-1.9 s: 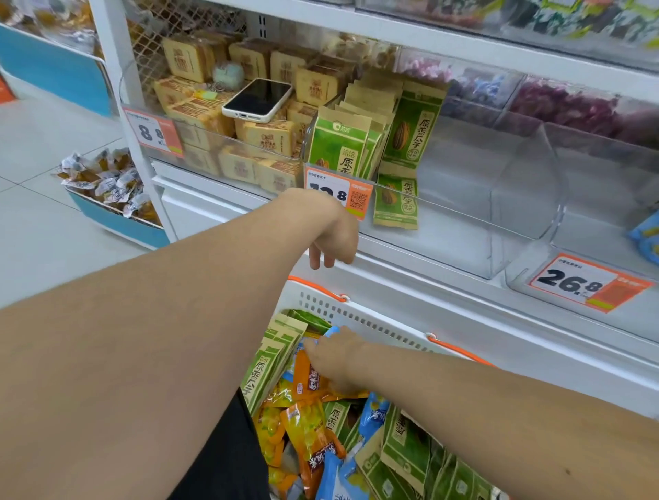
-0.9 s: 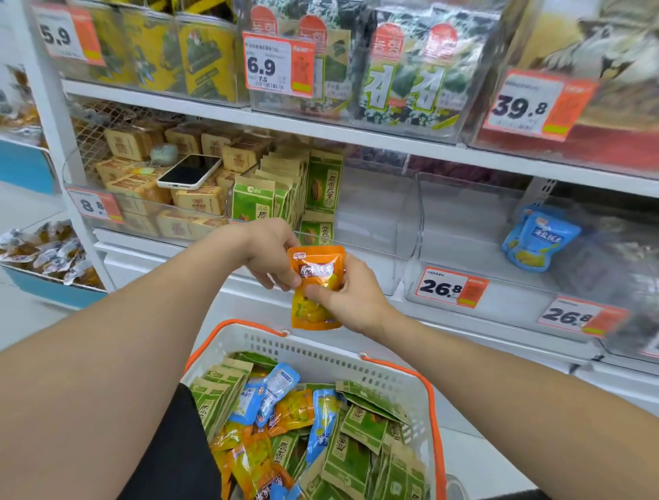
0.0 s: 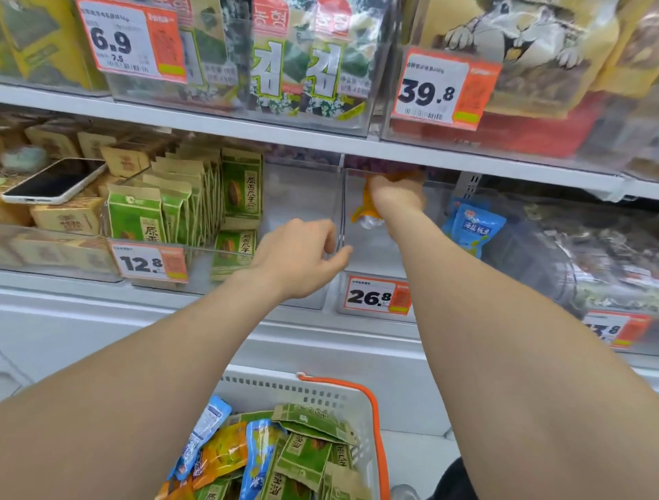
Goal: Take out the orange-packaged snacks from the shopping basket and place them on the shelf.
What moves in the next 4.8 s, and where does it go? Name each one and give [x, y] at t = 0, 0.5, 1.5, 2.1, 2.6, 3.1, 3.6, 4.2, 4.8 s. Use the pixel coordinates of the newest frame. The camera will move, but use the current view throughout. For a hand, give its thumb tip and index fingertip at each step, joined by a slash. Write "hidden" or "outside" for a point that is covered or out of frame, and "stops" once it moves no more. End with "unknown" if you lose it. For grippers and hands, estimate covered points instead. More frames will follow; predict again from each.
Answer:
green sunflower seed packet: [235, 253] [235, 253] [235, 253] [235, 253] [233, 258] [225, 257] [239, 195] stops
left hand: [350, 244]/[328, 250] [349, 253]/[319, 263] [355, 251]/[315, 270] [203, 216]/[208, 202] [199, 220]/[178, 179] [199, 220]/[183, 185] [194, 224]/[182, 187] [197, 224]/[185, 187] [199, 224]/[186, 189]
right hand: [379, 175]/[390, 181] [369, 214]/[396, 196] [364, 231]/[363, 232] [261, 235]/[271, 235] [224, 246]/[237, 243] [233, 255]/[236, 245] [253, 194]/[265, 185] [254, 209]/[250, 204] [252, 206]/[240, 200]

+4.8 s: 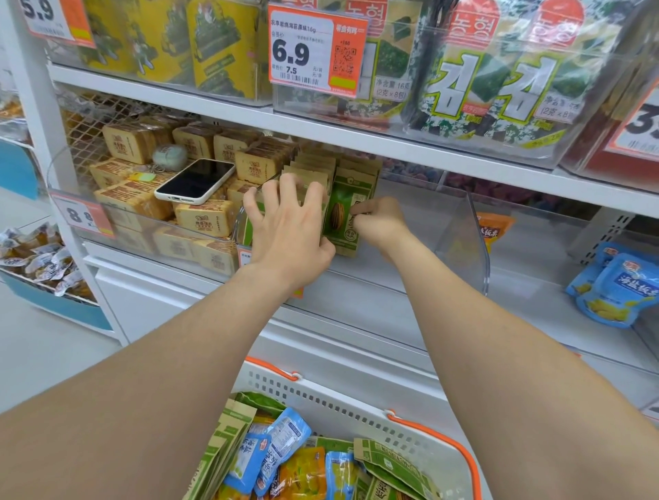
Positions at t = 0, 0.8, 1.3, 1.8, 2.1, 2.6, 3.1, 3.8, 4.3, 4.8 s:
green sunflower seed packet: [349, 211] [351, 203] [352, 201] stops
green sunflower seed packet: hidden hidden hidden hidden hidden [184, 486] [184, 486] [178, 496] [218, 406] [323, 270]
left hand: [322, 242]/[316, 204] [324, 243]/[318, 204] [326, 242]/[321, 202] [326, 241]/[321, 201] [328, 239]/[318, 199] [284, 260]/[258, 273] [259, 340]/[259, 334] [268, 327]/[276, 324] [240, 396]/[236, 362] [330, 253]/[333, 241]
right hand: [367, 225]/[353, 217] [358, 230]/[354, 211] [343, 215]/[350, 195] [345, 223]/[352, 199] [347, 220]/[351, 199] [301, 276]/[310, 292] [241, 442]/[237, 440] [158, 490]/[186, 460] [251, 340]/[262, 352] [356, 201]/[347, 237]

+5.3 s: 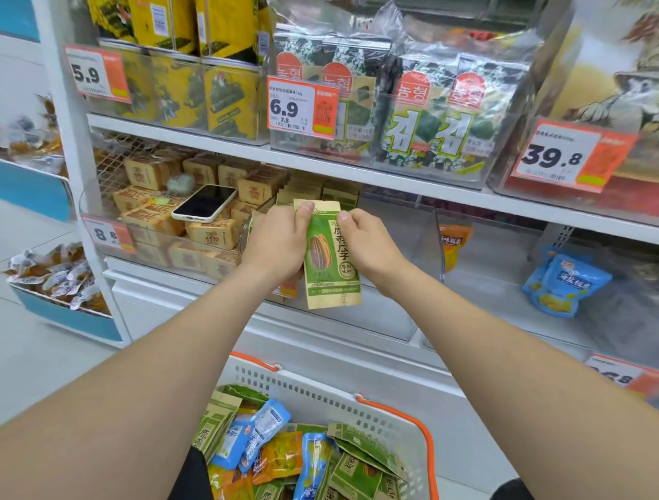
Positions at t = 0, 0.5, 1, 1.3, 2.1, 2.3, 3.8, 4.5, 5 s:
green sunflower seed packet: [328, 255] [352, 228] [333, 225] stops
blue snack pouch: [264, 431] [264, 431] [264, 431] [264, 431] [264, 431] [264, 431] [241, 385] [320, 310] [484, 245]
left hand: [306, 201]/[302, 241] [304, 234]/[287, 207] [307, 250]/[285, 210] [305, 247]/[284, 210] [259, 315]/[253, 322] [249, 344]/[251, 344] [225, 343]/[252, 338] [321, 252]/[307, 281] [429, 263]/[440, 259]
right hand: [341, 211]/[334, 232] [366, 212]/[372, 219] [346, 223]/[351, 218] [345, 233]/[360, 219] [288, 300]/[296, 306] [279, 366]/[280, 366] [266, 369]/[264, 378] [308, 302]/[326, 290] [474, 225]/[499, 238]

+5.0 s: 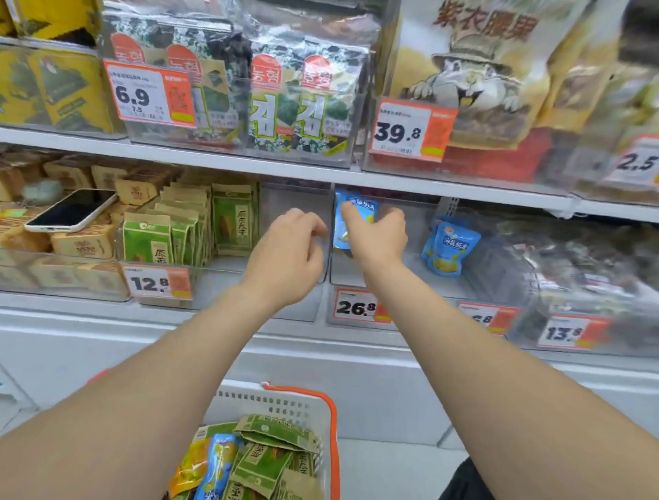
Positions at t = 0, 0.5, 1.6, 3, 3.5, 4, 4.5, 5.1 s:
blue snack pouch: [354, 220] [449, 256] [457, 246] [456, 256] stops
green sunflower seed packet: [297, 487] [297, 487] [297, 487] [297, 487] outside [224, 392] [222, 288] [247, 221]
left hand: [310, 243]/[322, 238] [414, 287]/[402, 289] [421, 314]/[402, 300] [248, 386]/[247, 380] [211, 407]/[231, 380] [238, 407]/[226, 383] [201, 239]/[208, 273] [183, 234]/[168, 217]
right hand: [349, 202]/[375, 212] [449, 261]/[478, 254] [440, 261]/[451, 261] outside [256, 467]/[258, 459] [248, 345]/[239, 350] [235, 247]/[247, 286] [255, 202]/[266, 222]

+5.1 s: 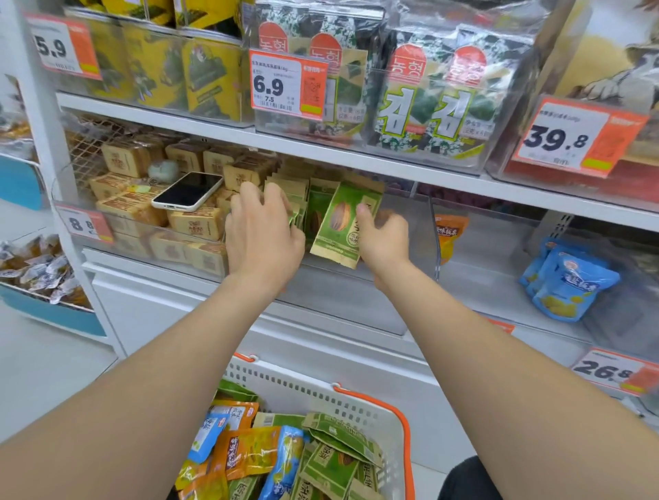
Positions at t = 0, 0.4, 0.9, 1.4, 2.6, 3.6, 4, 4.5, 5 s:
green sunflower seed packet: [347, 221] [326, 217] stops
blue snack pouch: [285, 462] [285, 462] [285, 462] [285, 462] [279, 487] [271, 353] [305, 286] [388, 235] [542, 270]
left hand: [292, 228]/[281, 208] [304, 238]/[270, 192] [286, 233]/[295, 227] [303, 227]/[297, 205] [289, 326]/[298, 329] [283, 322]/[275, 313] [271, 198]/[297, 248] [388, 209]/[389, 244] [514, 309]/[532, 300]
right hand: [360, 202]/[366, 223] [339, 224]/[346, 212] [329, 231]/[347, 226] [336, 229]/[336, 239] [292, 442]/[282, 447] [280, 329]/[276, 321] [334, 264]/[331, 277] [405, 206]/[415, 215] [529, 262]/[568, 266]

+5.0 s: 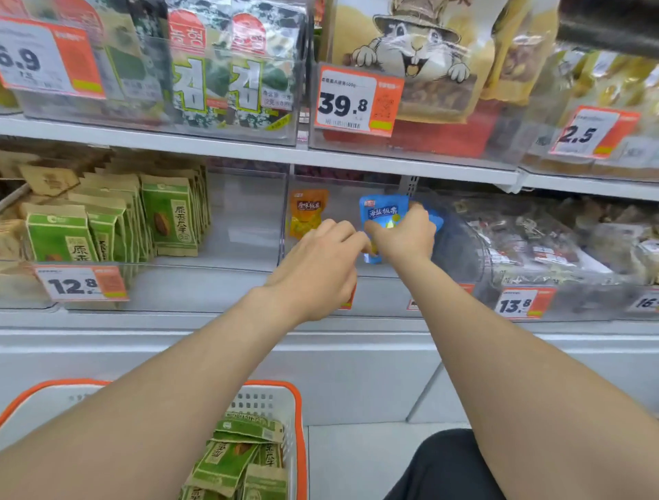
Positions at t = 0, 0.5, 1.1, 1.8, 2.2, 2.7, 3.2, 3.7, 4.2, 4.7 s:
blue snack pouch: [383, 226] [417, 243] [418, 230] [422, 239] stops
green sunflower seed packet: [249, 426] [249, 426] [249, 426] [249, 426] [249, 426] [249, 426] [232, 427] [209, 419] [167, 389] [188, 307]
left hand: [344, 264]/[360, 254] [381, 279]/[365, 283] [383, 280]/[366, 285] [350, 282]/[361, 272] [261, 284]/[253, 292] [194, 376]/[200, 381] [178, 359]/[198, 363] [147, 365]/[155, 372] [103, 347]/[109, 354] [121, 249]/[126, 267]
right hand: [365, 220]/[396, 218] [422, 249]/[445, 230] [393, 261]/[383, 243] [390, 239]/[398, 236] [290, 280]/[307, 286] [239, 434]/[234, 430] [236, 437]/[225, 437] [213, 397]/[202, 406] [172, 367]/[166, 343] [141, 289]/[153, 257]

